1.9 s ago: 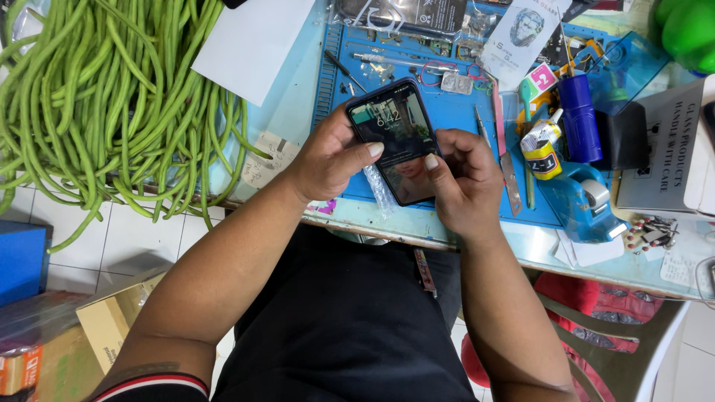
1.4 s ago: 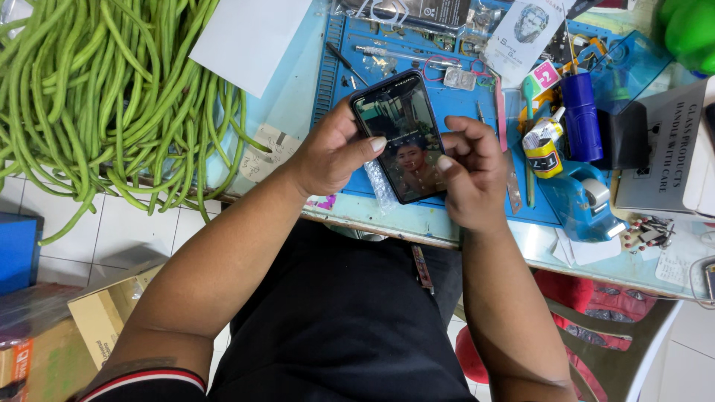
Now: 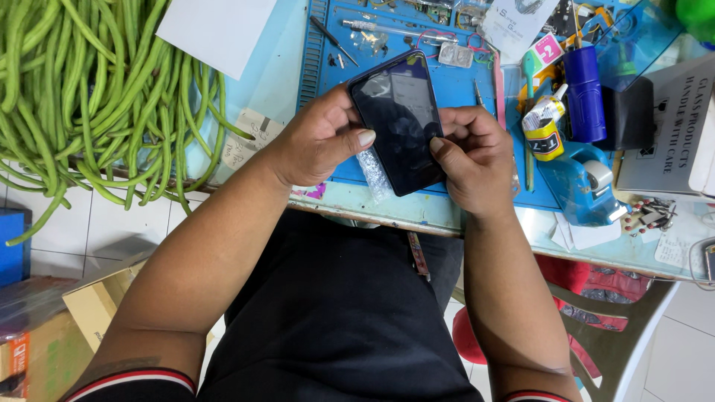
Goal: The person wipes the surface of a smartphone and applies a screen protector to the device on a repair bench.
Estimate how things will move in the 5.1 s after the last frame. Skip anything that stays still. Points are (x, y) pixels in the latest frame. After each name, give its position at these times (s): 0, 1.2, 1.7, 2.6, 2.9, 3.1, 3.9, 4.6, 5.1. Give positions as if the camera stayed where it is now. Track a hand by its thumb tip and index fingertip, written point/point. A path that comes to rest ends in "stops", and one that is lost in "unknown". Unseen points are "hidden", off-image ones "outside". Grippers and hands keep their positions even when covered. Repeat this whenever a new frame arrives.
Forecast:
black smartphone: (401, 123) (399, 126) (396, 122) (378, 127) (378, 146) (370, 147) (357, 145) stops
left hand: (372, 136)/(386, 104) (374, 142)/(388, 114) (373, 134)/(387, 92) (343, 123)/(325, 54) (367, 198)/(390, 128) (374, 197)/(399, 124) (377, 205)/(408, 142) (380, 204)/(402, 150) (382, 203)/(393, 169)
right hand: (438, 143)/(438, 119) (440, 141)/(440, 122) (428, 157)/(437, 116) (416, 180)/(422, 123) (414, 169)/(404, 124) (430, 161)/(440, 126) (519, 200)/(470, 189) (518, 215)/(474, 208) (514, 214)/(469, 206)

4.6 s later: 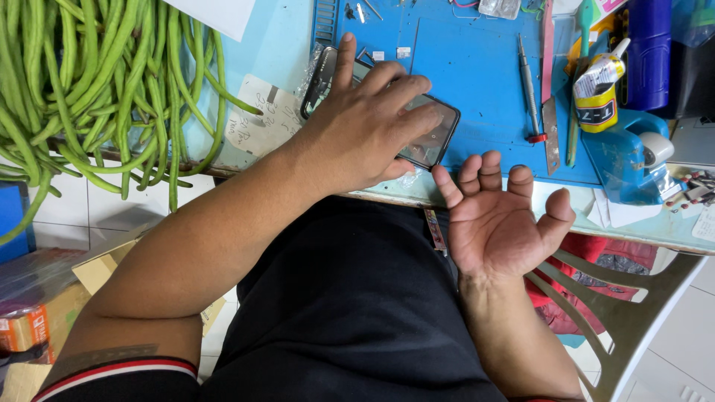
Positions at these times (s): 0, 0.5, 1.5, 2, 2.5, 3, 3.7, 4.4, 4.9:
left hand: (405, 177)/(435, 114) (407, 177)/(423, 137) (412, 164)/(418, 160) (406, 169)/(426, 162) (410, 165)/(419, 164) (410, 162)/(419, 165) (409, 166)/(422, 143) (414, 154)/(440, 126) (366, 157)/(399, 57)
right hand: (572, 195)/(520, 187) (567, 194)/(514, 184) (559, 191)/(511, 186) (438, 174)/(445, 130) (440, 176)/(435, 154) (434, 172)/(431, 162) (435, 179)/(429, 167) (439, 181)/(417, 168) (440, 178)/(452, 117)

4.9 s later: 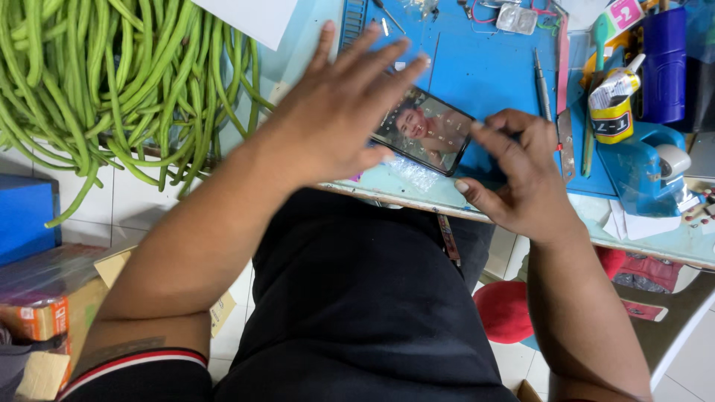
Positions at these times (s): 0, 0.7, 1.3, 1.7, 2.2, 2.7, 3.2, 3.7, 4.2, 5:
black smartphone: (411, 123) (400, 121) (396, 116) (403, 112) (410, 111) (418, 110) (424, 115) (416, 111) (411, 114) (408, 110)
left hand: (382, 162)/(421, 70) (355, 146)/(389, 48) (354, 145)/(385, 41) (356, 143)/(391, 46) (361, 151)/(400, 53) (373, 151)/(409, 54) (381, 150)/(418, 54) (374, 149)/(400, 42) (373, 148)/(404, 44) (374, 152)/(405, 48)
right hand: (454, 185)/(469, 127) (430, 178)/(464, 107) (438, 175)/(471, 103) (545, 131)/(544, 112) (490, 250)/(480, 252) (489, 260)/(486, 250) (695, 158)/(601, 125) (688, 146)/(593, 127) (695, 122)/(594, 102) (700, 57)/(570, 51)

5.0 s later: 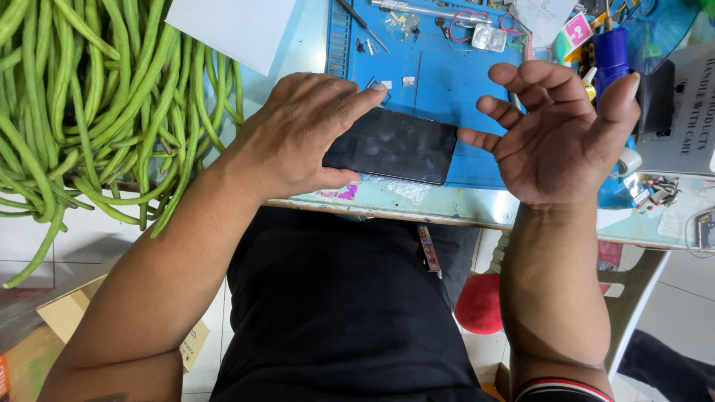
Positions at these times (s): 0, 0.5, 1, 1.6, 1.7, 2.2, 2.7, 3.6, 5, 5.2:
black smartphone: (387, 145) (385, 143) (392, 150) (387, 153) (385, 152) (381, 152) (380, 152) (382, 156) stops
left hand: (354, 185)/(381, 89) (353, 183)/(380, 87) (361, 188)/(386, 95) (395, 197)/(432, 126) (398, 198)/(433, 125) (410, 206)/(440, 138) (414, 206)/(451, 132) (418, 208)/(453, 134) (415, 217)/(452, 140) (416, 217)/(453, 142)
right hand: (641, 94)/(531, 88) (627, 104)/(527, 95) (635, 90)/(524, 87) (632, 98)/(531, 97) (630, 98)/(529, 98) (623, 98)/(523, 97) (619, 105)/(518, 102) (445, 218)/(470, 152) (434, 219)/(471, 145) (433, 222)/(472, 147)

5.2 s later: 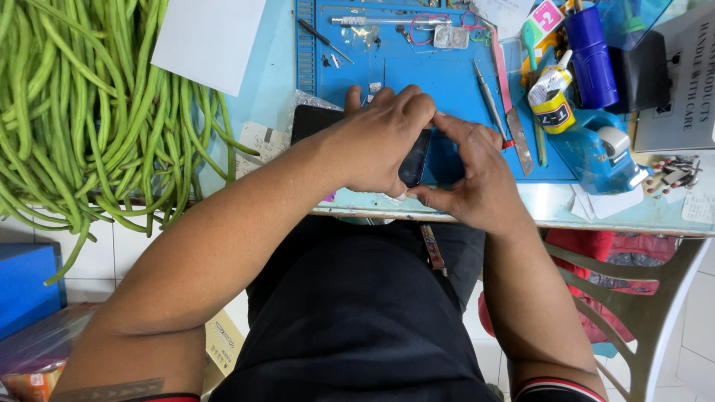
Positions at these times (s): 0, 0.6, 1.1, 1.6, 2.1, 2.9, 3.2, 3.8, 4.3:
left hand: (400, 196)/(423, 120) (396, 195)/(423, 119) (398, 186)/(427, 106) (301, 176)/(300, 93) (297, 182)/(295, 97) (296, 178)/(296, 101) (295, 175)/(294, 99) (293, 178)/(292, 99) (289, 178)/(291, 115)
right hand: (415, 198)/(435, 119) (409, 194)/(434, 110) (408, 184)/(440, 103) (411, 184)/(419, 115) (399, 184)/(411, 117) (403, 180)/(416, 116) (393, 181)/(410, 113) (389, 178)/(408, 109) (397, 171)/(411, 101)

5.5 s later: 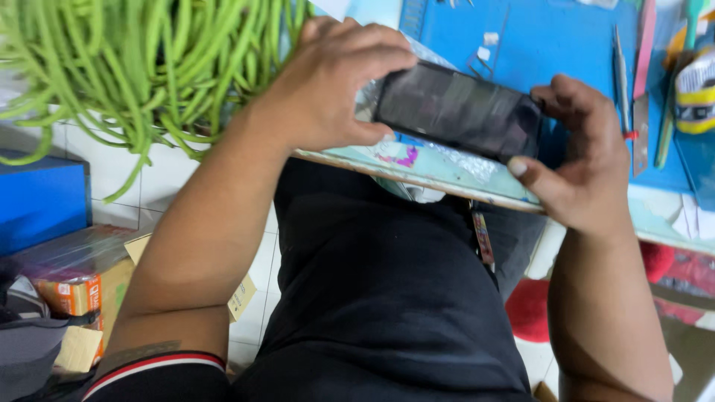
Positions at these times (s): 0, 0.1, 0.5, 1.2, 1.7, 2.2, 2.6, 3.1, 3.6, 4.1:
black smartphone: (458, 112) (458, 114) (457, 122) (476, 106) stops
clear glass screen protector: (459, 109) (460, 110) (477, 92) (477, 77) (495, 82) (492, 82) (492, 80) (491, 80) (491, 79) (489, 85)
left hand: (383, 136)/(411, 62) (383, 135)/(411, 60) (386, 135)/(421, 47) (392, 115)/(416, 30) outside outside outside outside outside outside
right hand: (516, 161)/(562, 84) (506, 166)/(559, 86) (549, 137)/(568, 78) (551, 120)/(577, 49) (550, 143)/(596, 70) (545, 140)/(591, 70) (544, 140)/(593, 68) (539, 145)/(588, 74) (537, 143)/(591, 68) (533, 142)/(588, 67)

